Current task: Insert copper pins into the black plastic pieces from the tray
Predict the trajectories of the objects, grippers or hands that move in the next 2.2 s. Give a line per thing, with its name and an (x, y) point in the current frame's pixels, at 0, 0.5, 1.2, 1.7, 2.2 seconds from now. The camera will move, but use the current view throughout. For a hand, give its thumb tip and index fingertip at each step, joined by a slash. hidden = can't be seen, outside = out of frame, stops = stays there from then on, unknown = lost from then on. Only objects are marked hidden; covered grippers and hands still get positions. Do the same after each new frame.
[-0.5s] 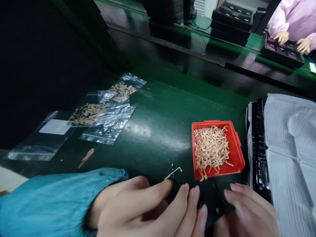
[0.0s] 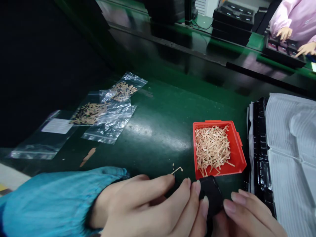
black plastic piece: (209, 199) (209, 197) (203, 189) (203, 190) (206, 191)

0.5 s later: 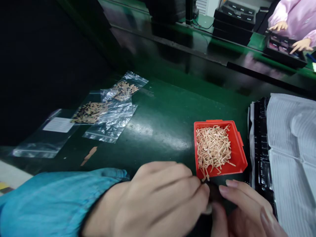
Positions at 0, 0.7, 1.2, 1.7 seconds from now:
black plastic piece: (210, 196) (204, 188) (205, 190) (208, 191)
left hand: (190, 195)/(209, 201) (211, 166)/(202, 195) (212, 192)/(210, 193) (211, 190)/(211, 190)
right hand: (215, 190)/(220, 184) (217, 186)/(228, 162) (217, 198)/(244, 169) (222, 186)/(235, 167)

